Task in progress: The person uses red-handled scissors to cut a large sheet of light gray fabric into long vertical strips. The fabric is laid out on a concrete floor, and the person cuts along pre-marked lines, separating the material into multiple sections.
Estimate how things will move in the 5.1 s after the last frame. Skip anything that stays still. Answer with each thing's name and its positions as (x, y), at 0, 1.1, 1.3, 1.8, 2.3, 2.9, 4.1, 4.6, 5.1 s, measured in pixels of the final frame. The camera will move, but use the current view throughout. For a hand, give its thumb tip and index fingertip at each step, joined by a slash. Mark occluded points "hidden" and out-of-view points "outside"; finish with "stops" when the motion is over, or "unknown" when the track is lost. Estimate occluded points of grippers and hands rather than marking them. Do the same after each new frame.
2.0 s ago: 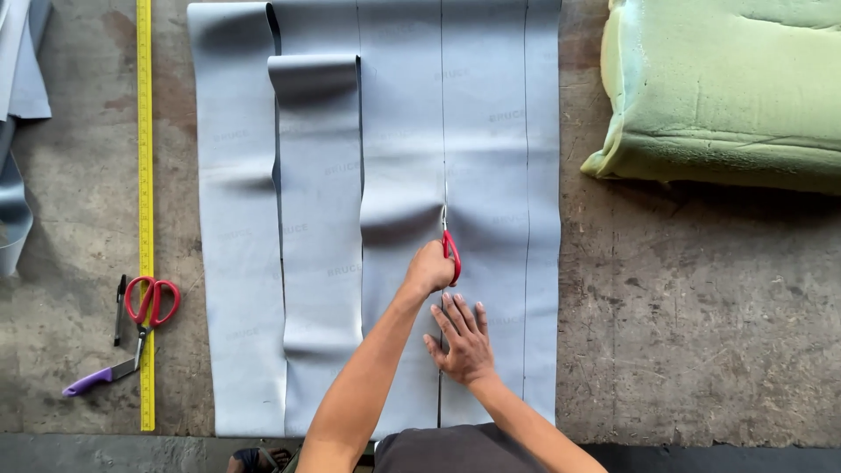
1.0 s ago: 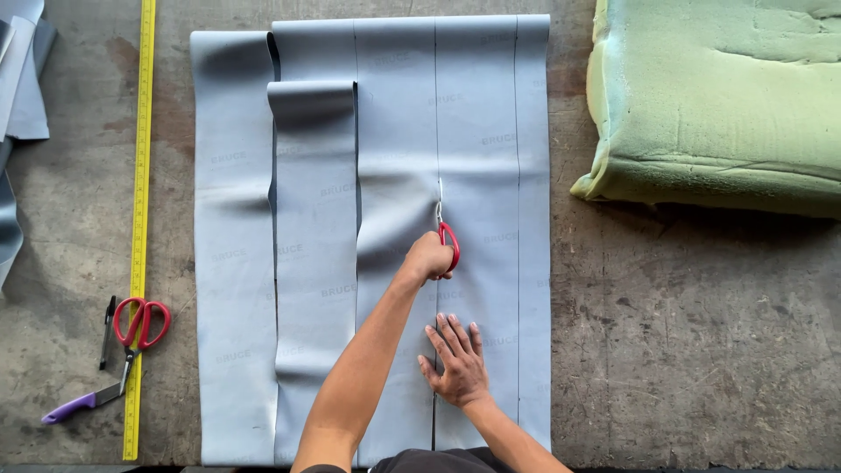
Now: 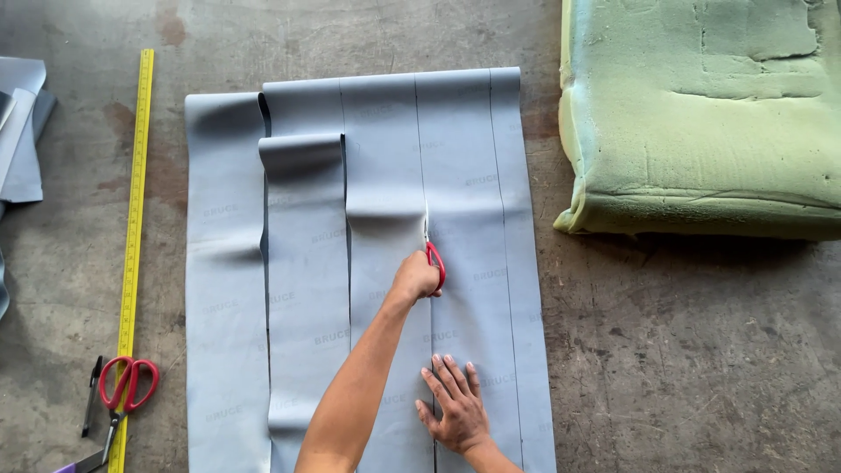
red-handled scissors: (431, 254) (433, 216) (432, 215) (433, 198) (432, 186) (430, 171) (430, 141) (428, 132) (429, 226)
light gray fabric sheet: (363, 286) (364, 280) (364, 278) (364, 273) (365, 270) (364, 266) (360, 264) (358, 264) (362, 270)
left hand: (426, 279)/(428, 274) (427, 245)/(434, 238) (426, 241)/(433, 237) (429, 223)/(434, 219) (425, 211)/(434, 208) (423, 198)/(430, 193) (423, 168)/(430, 166) (422, 159)/(430, 156) (443, 231)/(435, 240)

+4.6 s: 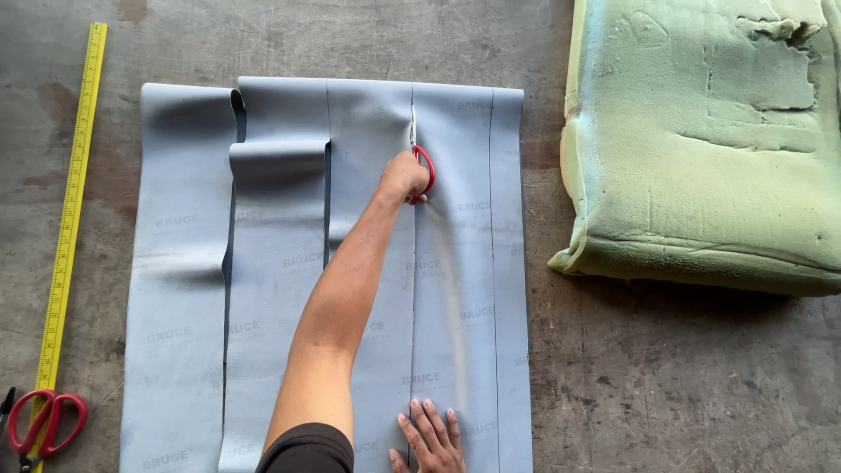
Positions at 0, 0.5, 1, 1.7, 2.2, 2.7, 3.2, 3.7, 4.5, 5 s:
red-handled scissors: (419, 155) (413, 257) (341, 461) outside outside outside outside outside outside outside
light gray fabric sheet: (331, 292) (335, 300) (329, 349) (324, 331) (309, 338) (350, 352) (340, 406) (340, 371) (297, 367) (308, 373)
left hand: (411, 184)/(420, 181) (428, 264)/(418, 272) (363, 461)/(354, 460) outside outside outside outside outside outside outside
right hand: (391, 447)/(401, 414) (392, 447)/(401, 415) (403, 455)/(416, 413) (395, 362)/(408, 322) outside outside outside outside outside outside

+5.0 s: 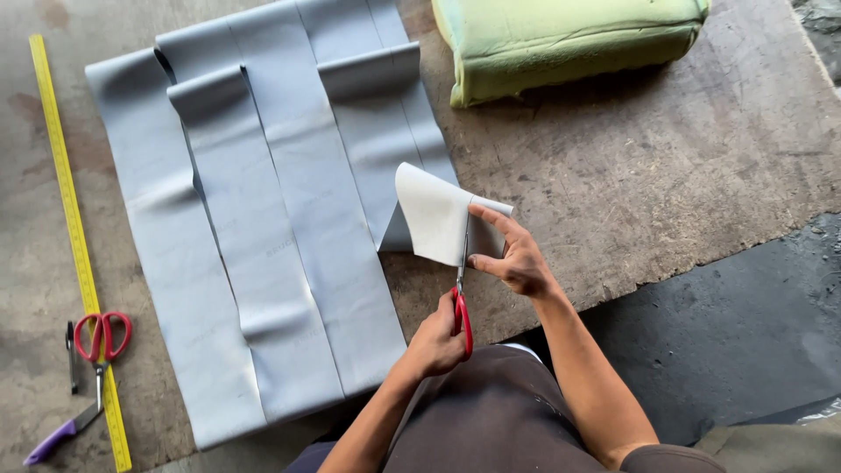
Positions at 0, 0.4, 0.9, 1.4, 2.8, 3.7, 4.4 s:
left hand: (464, 339)/(452, 296) (462, 323)/(468, 301) (477, 337)/(463, 305) (460, 323)/(464, 297) (453, 332)/(448, 313) stops
right hand: (467, 263)/(472, 209) (476, 243)/(475, 204) (469, 247)/(475, 191) (467, 254)/(478, 184) (458, 252)/(467, 198) (453, 275)/(461, 207) (453, 272)/(457, 213)

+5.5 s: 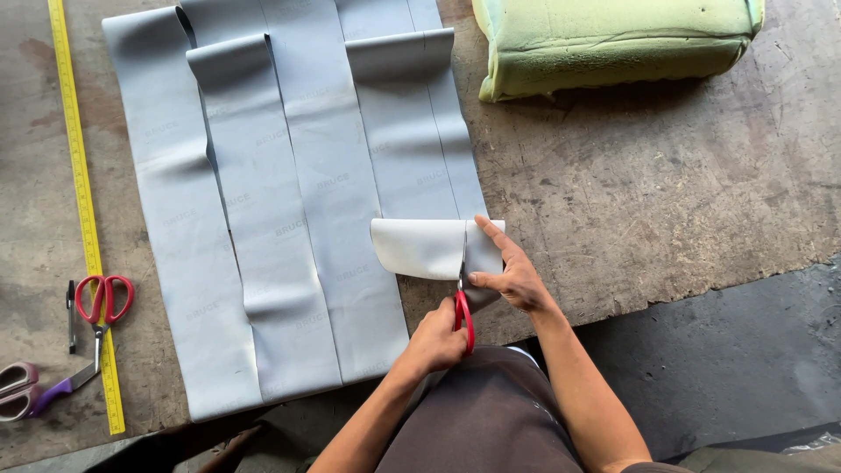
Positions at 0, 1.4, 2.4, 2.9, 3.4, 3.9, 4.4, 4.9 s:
red-handled scissors: (461, 302) (460, 304) (461, 339) (482, 346) (503, 343) (496, 334) (498, 329) (495, 313)
light gray fabric sheet: (296, 191) (298, 191) (307, 214) (317, 231) (338, 249) (334, 249) stops
left hand: (469, 337)/(464, 321) (463, 336)/(456, 326) (472, 377)/(469, 365) (494, 375)/(495, 367) (516, 369)/(513, 359) (509, 362)/(505, 354) (510, 352)/(507, 347) (511, 336)/(504, 332)
right hand: (463, 281)/(475, 221) (467, 271)/(475, 219) (464, 298)/(466, 254) (480, 324)/(477, 273) (497, 299)/(492, 262) (494, 311)/(487, 264) (488, 284)/(484, 250) (489, 291)/(483, 250)

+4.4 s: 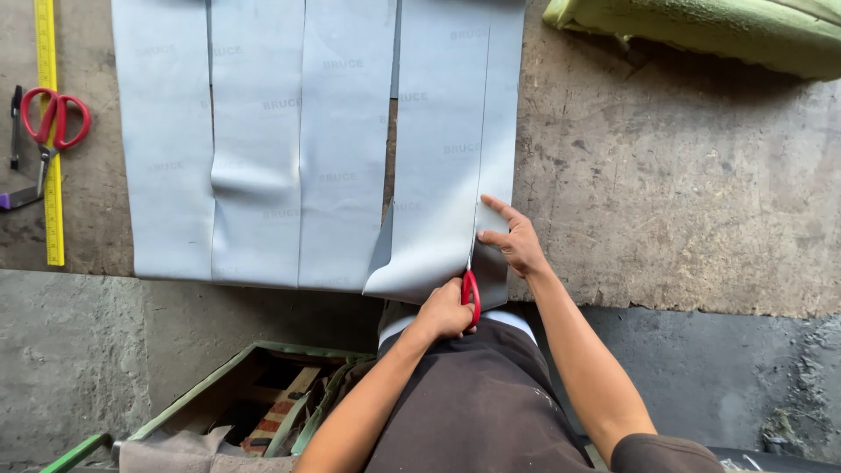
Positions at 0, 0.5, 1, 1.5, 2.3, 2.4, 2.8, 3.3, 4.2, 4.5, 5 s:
red-handled scissors: (469, 281) (472, 265) (477, 254) (473, 252) (472, 241) (473, 240) (473, 230) stops
light gray fabric sheet: (318, 139) (315, 141) (320, 126) (319, 124) (319, 117) (319, 116) (320, 105) (319, 97) (321, 80) stops
left hand: (473, 308)/(473, 302) (480, 292)/(474, 287) (485, 285)/(481, 278) (479, 283)/(477, 277) (477, 271)/(476, 265) (476, 270)/(476, 264) (478, 258)/(478, 254) (476, 255)/(480, 253) (477, 252)/(477, 242) (479, 248)/(478, 238) (485, 251)/(483, 244)
right hand: (475, 234)/(483, 196) (474, 241)/(483, 196) (478, 221)/(486, 183) (479, 219)/(485, 181) (478, 210)/(484, 172) (479, 201)/(486, 169) (478, 202)/(487, 164) (475, 207)/(483, 169) (478, 216)/(483, 176) (478, 223)/(484, 181) (477, 231)/(483, 191)

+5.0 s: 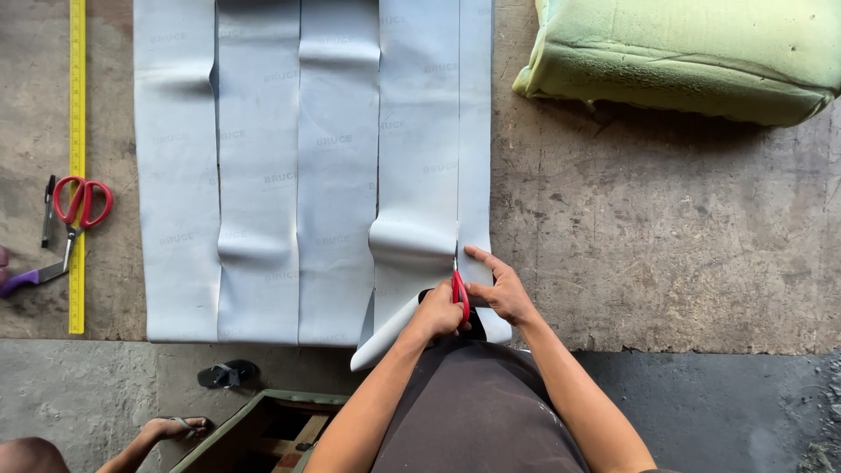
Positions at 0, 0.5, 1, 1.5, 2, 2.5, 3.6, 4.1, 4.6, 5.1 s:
red-handled scissors: (457, 282) (462, 283) (463, 273) (463, 265) (464, 257) (463, 245) (459, 226) (455, 211) (456, 203) (457, 190)
left hand: (469, 308)/(468, 299) (476, 302)/(469, 302) (470, 297)/(469, 299) (466, 288)/(465, 293) (466, 281)/(465, 287) (468, 268)/(458, 262) (463, 251)/(460, 255) (459, 236)/(457, 243) (457, 230)/(457, 233) (452, 219)/(456, 217)
right hand: (462, 287)/(466, 248) (469, 302)/(471, 261) (472, 315)/(470, 274) (475, 318)/(471, 275) (478, 321)/(473, 279) (483, 324)/(475, 284) (485, 332)/(475, 291) (484, 335)/(474, 294) (486, 337)/(475, 295) (490, 340)/(477, 297)

